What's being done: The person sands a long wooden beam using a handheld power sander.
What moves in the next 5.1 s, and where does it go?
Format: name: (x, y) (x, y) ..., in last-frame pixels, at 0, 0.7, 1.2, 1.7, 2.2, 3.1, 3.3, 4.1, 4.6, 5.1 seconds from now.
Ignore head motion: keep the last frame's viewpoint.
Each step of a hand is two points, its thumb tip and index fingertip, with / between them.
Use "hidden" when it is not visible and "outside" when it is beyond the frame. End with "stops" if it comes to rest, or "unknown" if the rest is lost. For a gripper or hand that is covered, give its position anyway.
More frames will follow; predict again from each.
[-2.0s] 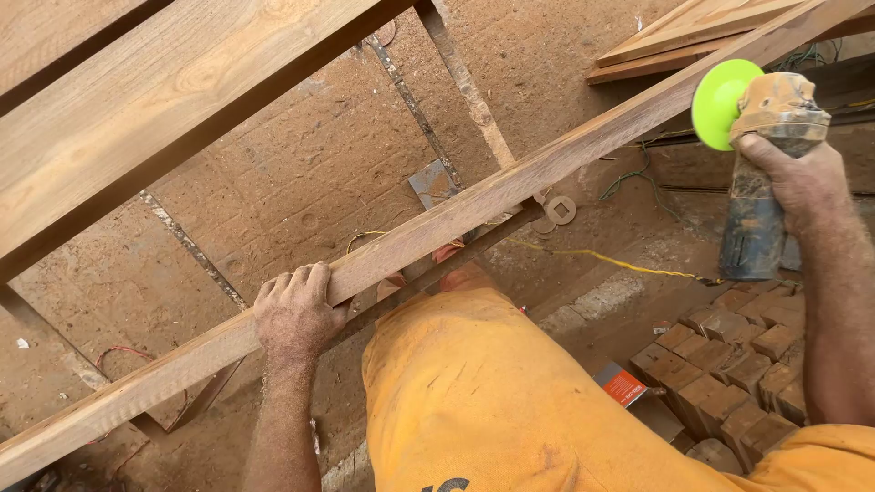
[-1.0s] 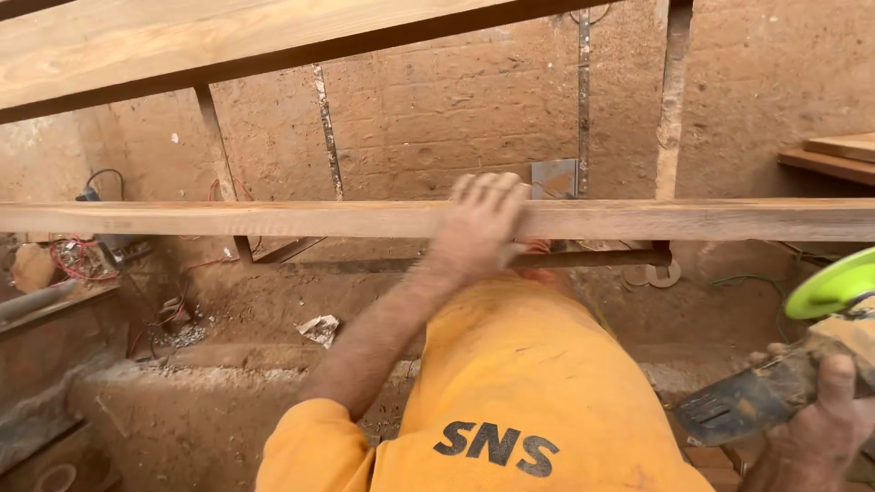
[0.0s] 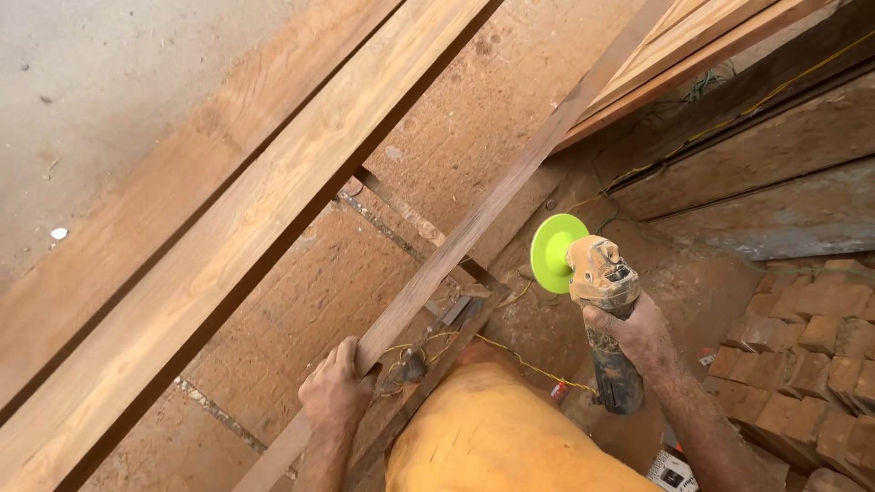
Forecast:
angle grinder sander with green disc: (602, 301) (621, 288) (627, 210) (682, 129) (763, 26) (758, 66) (778, 37) (759, 49) (692, 118) (670, 137)
long narrow wooden beam: (431, 273) (425, 284) (438, 286) (452, 282) (458, 278) (465, 272) (463, 271) (463, 271) (467, 277) (470, 278)
left hand: (381, 368)/(355, 345) (379, 358)/(337, 324) (388, 369)/(356, 372) (394, 377)/(364, 378) (388, 375)/(360, 377) (384, 375)/(355, 373) (384, 373)/(355, 373) (380, 376)/(353, 378) (393, 369)/(368, 374) (398, 377)/(373, 378)
right hand: (586, 312)/(595, 291) (601, 303)/(618, 279) (611, 227)/(620, 189) (668, 154)/(678, 118) (737, 15)/(748, 21) (742, 64)/(757, 62) (755, 32)/(769, 37) (740, 52)/(749, 51) (684, 144)/(687, 105) (665, 164)/(663, 122)

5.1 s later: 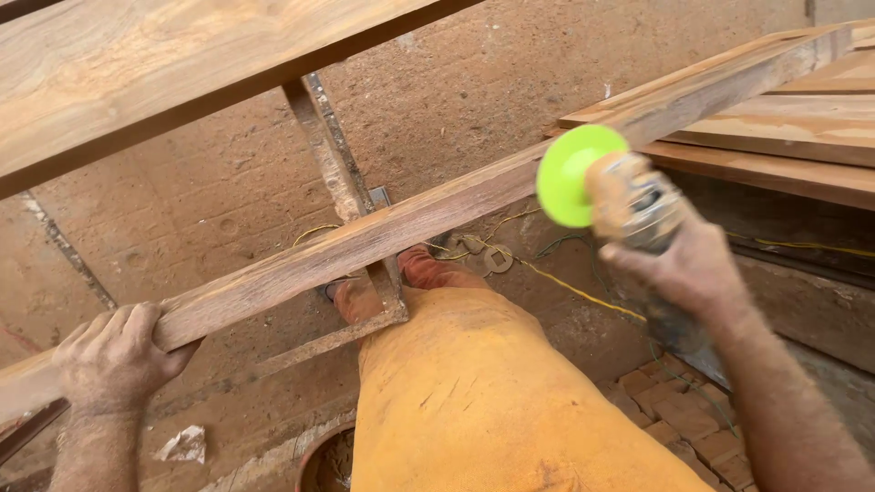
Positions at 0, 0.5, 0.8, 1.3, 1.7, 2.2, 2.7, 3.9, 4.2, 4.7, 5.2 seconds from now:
angle grinder sander with green disc: (634, 225) (830, 135) (811, 146) (689, 187) (609, 251) (822, 181) (479, 276) (470, 327) (478, 330) (486, 327) (482, 320)
long narrow wooden beam: (349, 249) (359, 244) (353, 255) (335, 251) (351, 251) (351, 260) (402, 226) (252, 220) (179, 226) (114, 242) (137, 250)
left hand: (194, 328)/(156, 320) (194, 331)/(147, 328) (203, 324)/(158, 329) (194, 325)/(153, 325) (189, 325)/(152, 332) (199, 338)/(150, 342) (173, 306)/(140, 308) (188, 279)/(140, 253) (173, 249)/(138, 192) (175, 232)/(151, 190) (212, 193)/(184, 157)
right hand: (606, 257)/(642, 201) (808, 118)/(822, 117) (790, 136)/(797, 128) (657, 215)/(690, 173) (580, 287)/(621, 233) (803, 169)/(819, 167) (472, 332)/(520, 278) (483, 327)/(465, 307) (485, 331)/(471, 307) (496, 328)/(482, 303) (493, 322)/(476, 299)

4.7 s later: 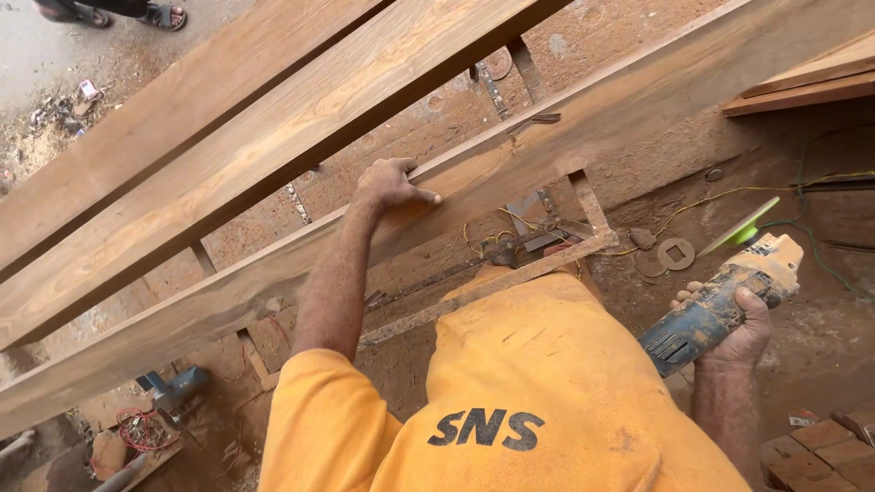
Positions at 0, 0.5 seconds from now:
left hand: (441, 202)/(419, 176) (469, 171)/(450, 145)

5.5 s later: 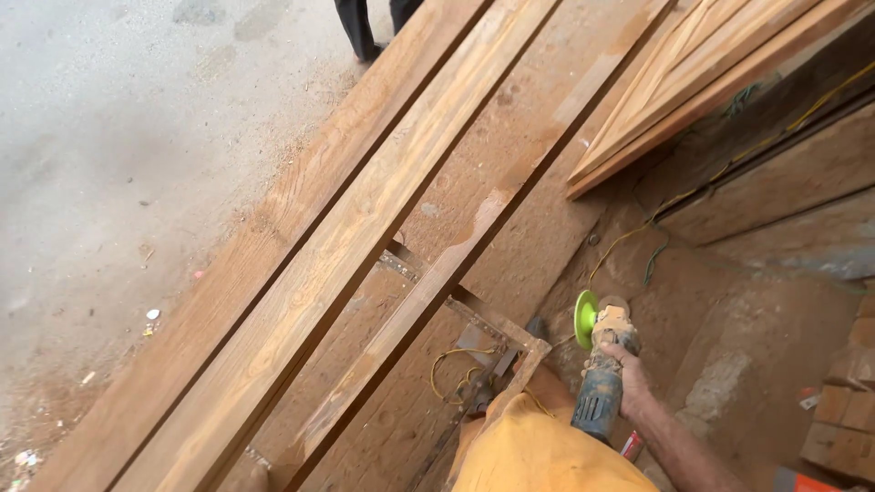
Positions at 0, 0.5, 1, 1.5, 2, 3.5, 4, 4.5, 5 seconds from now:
angle grinder sander with green disc: (603, 362) (599, 351) (596, 359) (579, 322) (448, 299) outside outside outside outside
long narrow wooden beam: hidden hidden (429, 325) (323, 423) outside stops
right hand: (607, 344)/(594, 350) (599, 336)/(589, 342) (596, 344)/(585, 349) (574, 315)/(566, 313) (442, 307)/(438, 301) outside outside outside outside

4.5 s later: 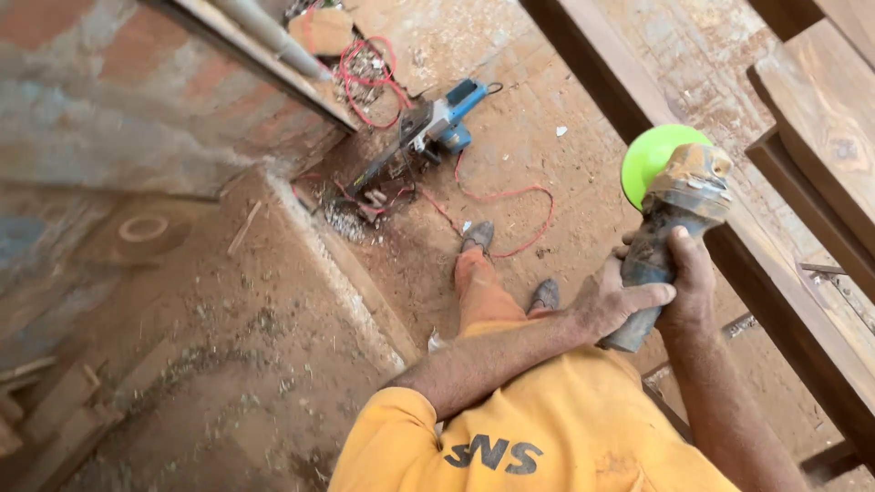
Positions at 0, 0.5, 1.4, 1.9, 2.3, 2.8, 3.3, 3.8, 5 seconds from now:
angle grinder sander with green disc: (667, 225) (563, 141) (732, 373) (682, 293) (488, 52) (622, 208) (693, 351) (779, 464) outside
left hand: (666, 296)/(643, 263) (570, 193)/(564, 181) (708, 430)/(685, 395) (671, 357)/(661, 345) (500, 87)/(504, 96) (618, 274)/(606, 260) (690, 415)/(678, 395) outside/(719, 478) outside
right hand: (680, 235)/(654, 223) (563, 135)/(561, 137) (729, 381)/(711, 361) (682, 298)/(667, 287) (479, 28)/(480, 47) (616, 210)/(609, 204) (697, 359)/(683, 339) (777, 462)/(754, 449) outside

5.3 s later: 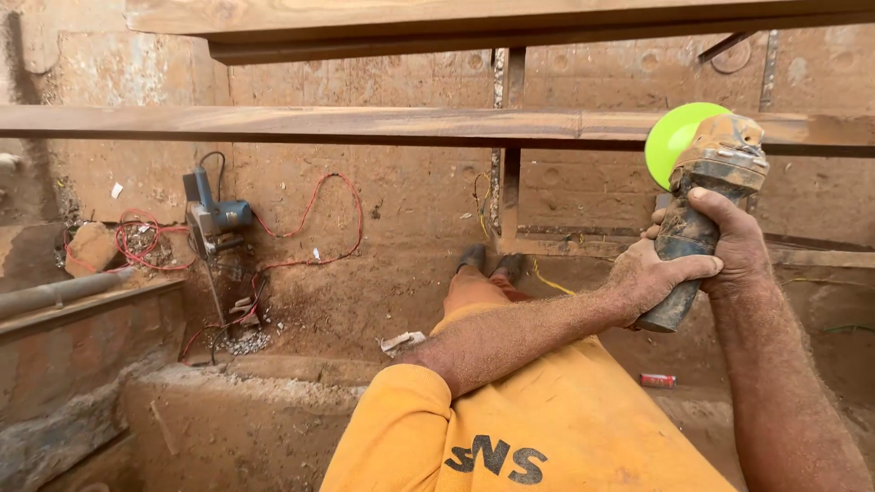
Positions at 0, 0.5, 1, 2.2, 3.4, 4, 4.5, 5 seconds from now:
angle grinder sander with green disc: (703, 202) (353, 212) (510, 197) (477, 215) (602, 199) (725, 260) (781, 200) (674, 180)
left hand: (714, 269)/(678, 255) (387, 247)/(396, 234) (546, 252)/(547, 243) (526, 255)/(527, 244) (638, 253)/(632, 240) (635, 299)/(632, 309) (517, 278)/(501, 247) (467, 278)/(466, 274)
right hand: (694, 196)/(673, 191) (325, 219)/(342, 207) (494, 210)/(495, 195) (467, 234)/(463, 210) (595, 211)/(583, 190) (734, 265)/(695, 247) (794, 222)/(748, 202) (683, 203)/(642, 178)

